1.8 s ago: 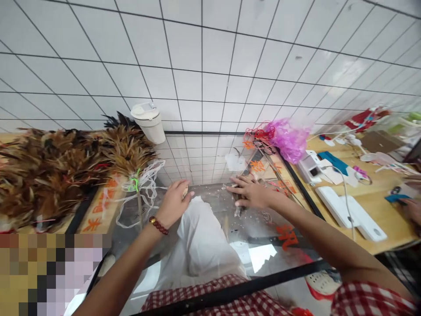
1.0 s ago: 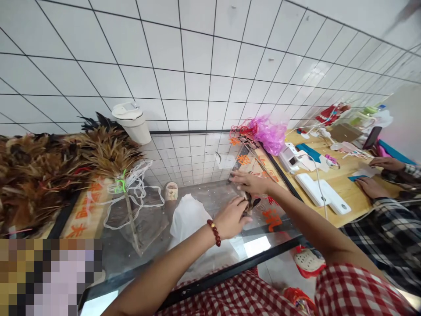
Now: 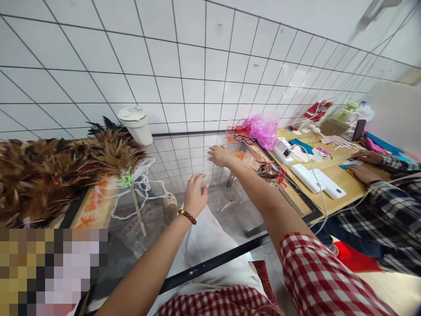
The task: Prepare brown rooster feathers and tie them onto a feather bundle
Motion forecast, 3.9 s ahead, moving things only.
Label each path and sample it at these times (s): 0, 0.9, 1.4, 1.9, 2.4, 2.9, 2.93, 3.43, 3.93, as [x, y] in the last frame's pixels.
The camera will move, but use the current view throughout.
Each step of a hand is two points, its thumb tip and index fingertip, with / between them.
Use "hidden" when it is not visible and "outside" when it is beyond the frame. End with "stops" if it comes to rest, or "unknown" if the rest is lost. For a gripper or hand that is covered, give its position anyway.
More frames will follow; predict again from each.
small bunch of brown feathers: [231, 162] [231, 162] [231, 162] [231, 162] [231, 162] [226, 157] [226, 158] [216, 179] [209, 182]
clump of loose feather scraps: [259, 167] [259, 167] [259, 167] [259, 167] [247, 177] [243, 192] stops
tangle of red and blue strings: [276, 176] [265, 183] [266, 188] stops
left hand: [204, 183]/[206, 175] [205, 182]/[205, 175] [205, 183]/[206, 176] [205, 183]/[205, 175] [204, 181]/[205, 175] [205, 181]/[206, 176] [205, 182]/[206, 177] [197, 175]/[200, 171] [208, 180]/[210, 182]
right hand: [209, 158]/[208, 154] [260, 188]/[267, 192] [285, 184]/[284, 185] [266, 171]/[263, 168] [250, 169]/[247, 170] [226, 156]/[230, 155] [225, 157]/[229, 155] [221, 167]/[221, 170] [222, 173]/[217, 174]

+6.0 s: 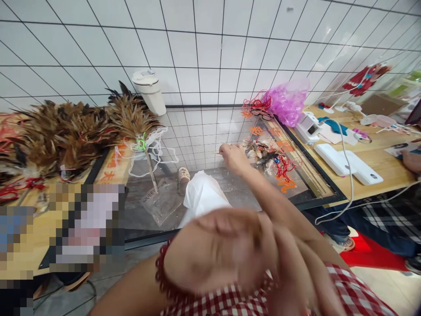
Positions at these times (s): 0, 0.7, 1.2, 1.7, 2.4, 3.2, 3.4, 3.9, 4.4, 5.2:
small bunch of brown feathers: hidden [210, 147] [217, 155] [209, 148] [214, 150] [216, 148] [209, 145] [212, 149] [214, 152] [215, 151]
left hand: [213, 271]/[258, 314] [209, 152]/[211, 155] [214, 160]/[216, 164] [210, 153]/[214, 156] [216, 155]/[217, 158] [218, 159]/[220, 160] [214, 155]/[217, 156] [218, 159]/[220, 160] [217, 157]/[219, 158] [222, 160]/[225, 162]
right hand: [224, 154]/[221, 154] [224, 154]/[222, 155] [224, 152]/[223, 152] [219, 156]/[214, 155] [218, 154]/[217, 154] [232, 139]/[232, 143] [226, 143]/[227, 145] [217, 151]/[217, 151] [216, 157]/[214, 149] [220, 149]/[218, 152]

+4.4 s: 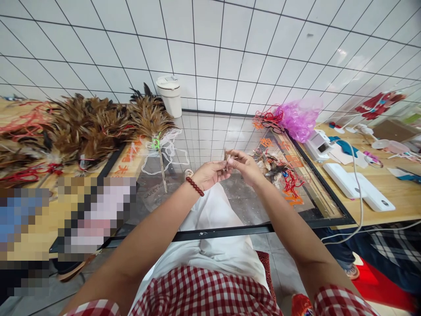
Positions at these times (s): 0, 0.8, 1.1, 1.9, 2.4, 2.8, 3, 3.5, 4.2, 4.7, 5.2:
small bunch of brown feathers: [226, 158] [228, 157] [229, 157] [233, 155] [233, 156] [227, 154] [224, 149] [218, 137] [212, 138] [216, 139] [224, 143]
left hand: [227, 163]/[229, 165] [232, 167]/[235, 169] [233, 167]/[236, 169] [230, 167]/[234, 170] [232, 167]/[234, 170] [227, 161]/[228, 162] [226, 155]/[228, 157] [223, 145]/[224, 145] [217, 144]/[216, 145] [221, 145]/[221, 147] [227, 149]/[227, 150]
right hand: [227, 163]/[225, 155] [232, 156]/[229, 159] [231, 156]/[229, 158] [230, 159]/[229, 162] [228, 160]/[227, 164] [222, 170]/[226, 146] [239, 162]/[237, 155] [253, 141]/[253, 144] [257, 146]/[252, 134] [233, 152]/[232, 155] [225, 151]/[227, 153]

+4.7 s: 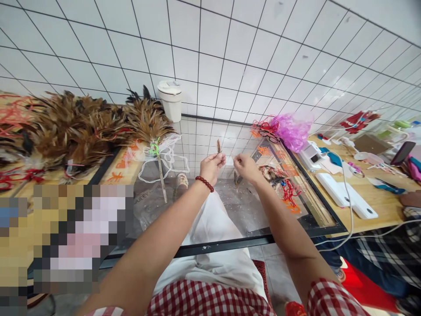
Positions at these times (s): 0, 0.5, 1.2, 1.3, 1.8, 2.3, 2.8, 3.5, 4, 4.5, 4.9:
small bunch of brown feathers: [219, 147] [227, 151] [234, 158] [234, 158] [218, 147] [233, 155] [237, 159] [225, 148] [234, 155] [232, 155] [230, 151]
left hand: [224, 154]/[223, 155] [229, 157]/[230, 158] [236, 166]/[233, 169] [235, 164]/[232, 166] [224, 154]/[223, 156] [233, 160]/[231, 164] [235, 165]/[234, 168] [228, 157]/[229, 159] [233, 162]/[233, 164] [230, 160]/[229, 161] [229, 158]/[229, 159]
right hand: [234, 160]/[233, 163] [228, 159]/[229, 161] [232, 160]/[235, 166] [234, 162]/[234, 164] [235, 163]/[234, 164] [232, 161]/[233, 160] [242, 157]/[241, 159] [239, 162]/[241, 161] [232, 171]/[235, 168] [242, 161]/[243, 156] [234, 157]/[234, 158]

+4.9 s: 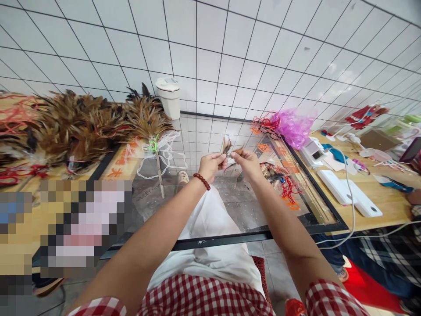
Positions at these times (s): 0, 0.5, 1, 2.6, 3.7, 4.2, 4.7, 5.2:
small bunch of brown feathers: [227, 147] [231, 152] [218, 143] [224, 145] [225, 146] [234, 156] [231, 152] [226, 148]
clump of loose feather scraps: [271, 173] [271, 173] [271, 173] [271, 173] [246, 154] [250, 153] [249, 160] [248, 160]
left hand: [227, 155]/[226, 156] [233, 161]/[232, 164] [223, 151]/[223, 153] [226, 155]/[227, 157] [227, 156]/[228, 159] [234, 164]/[233, 166] [231, 161]/[231, 164] [228, 158]/[229, 160]
right hand: [231, 154]/[231, 155] [230, 156]/[231, 158] [241, 158]/[238, 160] unknown

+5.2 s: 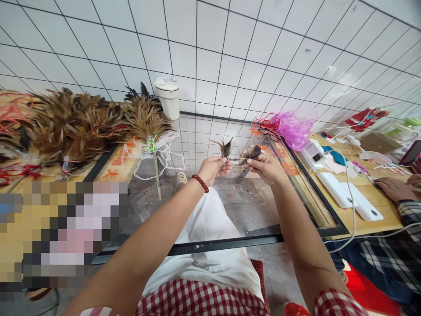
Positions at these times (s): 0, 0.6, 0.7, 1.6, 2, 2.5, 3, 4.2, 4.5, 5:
small bunch of brown feathers: [225, 149] [236, 156] [228, 149] [219, 144] [219, 144] [219, 144] [219, 144] [224, 144] [228, 149] [232, 153]
clump of loose feather scraps: [247, 161] [247, 161] [247, 161] [240, 167] stops
left hand: [227, 159]/[228, 161] [233, 165]/[233, 169] [232, 163]/[231, 166] [221, 155]/[223, 158] [222, 154]/[223, 158] [221, 155]/[222, 158] [222, 155]/[222, 158] [229, 155]/[229, 159] [232, 160]/[233, 163] [233, 163]/[234, 166]
right hand: [246, 162]/[248, 163] [260, 149]/[262, 153] [261, 150]/[263, 154] [249, 168]/[245, 168] [255, 156]/[255, 153] [255, 164]/[252, 164] [254, 162]/[252, 156] [243, 158]/[241, 162] [239, 161]/[247, 172] [235, 161]/[245, 172]

